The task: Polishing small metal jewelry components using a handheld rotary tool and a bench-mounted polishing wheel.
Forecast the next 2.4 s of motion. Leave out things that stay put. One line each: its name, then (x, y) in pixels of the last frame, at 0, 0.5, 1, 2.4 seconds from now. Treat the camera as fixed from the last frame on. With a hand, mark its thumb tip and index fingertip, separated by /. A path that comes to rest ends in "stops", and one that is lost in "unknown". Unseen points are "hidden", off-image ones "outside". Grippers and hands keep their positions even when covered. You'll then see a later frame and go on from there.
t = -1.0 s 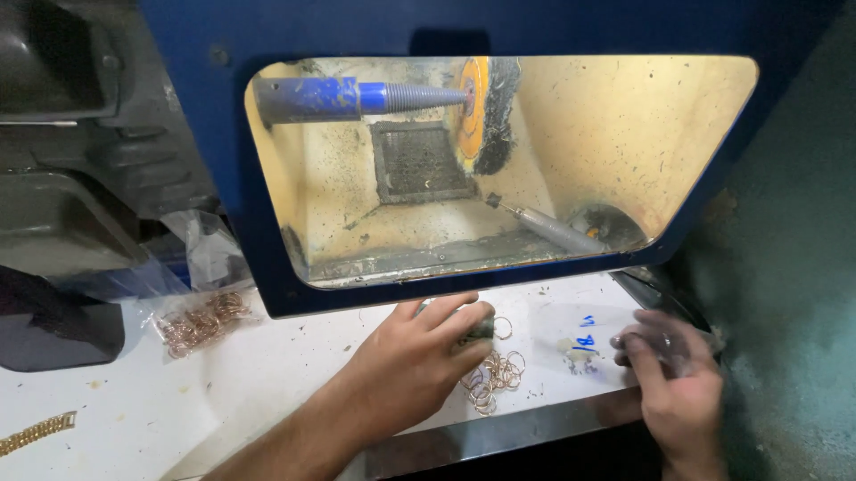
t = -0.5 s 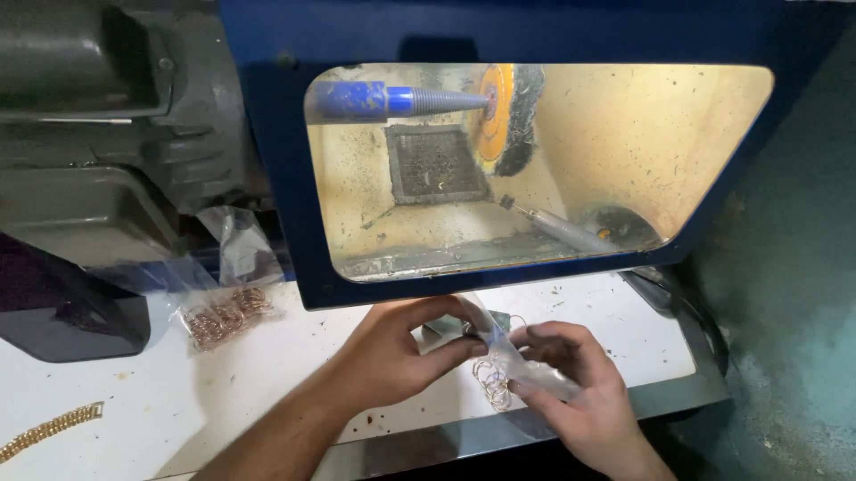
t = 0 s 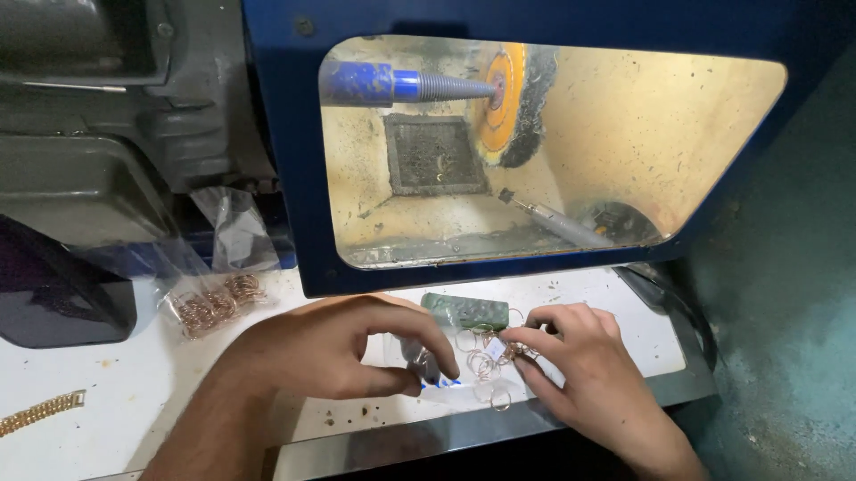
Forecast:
small clear plastic bag with blue writing: (439, 383) (437, 411) (507, 395) (517, 367)
small white paper tag: (495, 349) (547, 373) (636, 413) (564, 364)
left hand: (417, 387)/(454, 378) (411, 429)/(480, 338) (482, 392)/(475, 389) (477, 359)/(502, 301)
right hand: (514, 363)/(500, 338) (511, 349)/(503, 333) (640, 411)/(628, 396) (578, 360)/(577, 364)

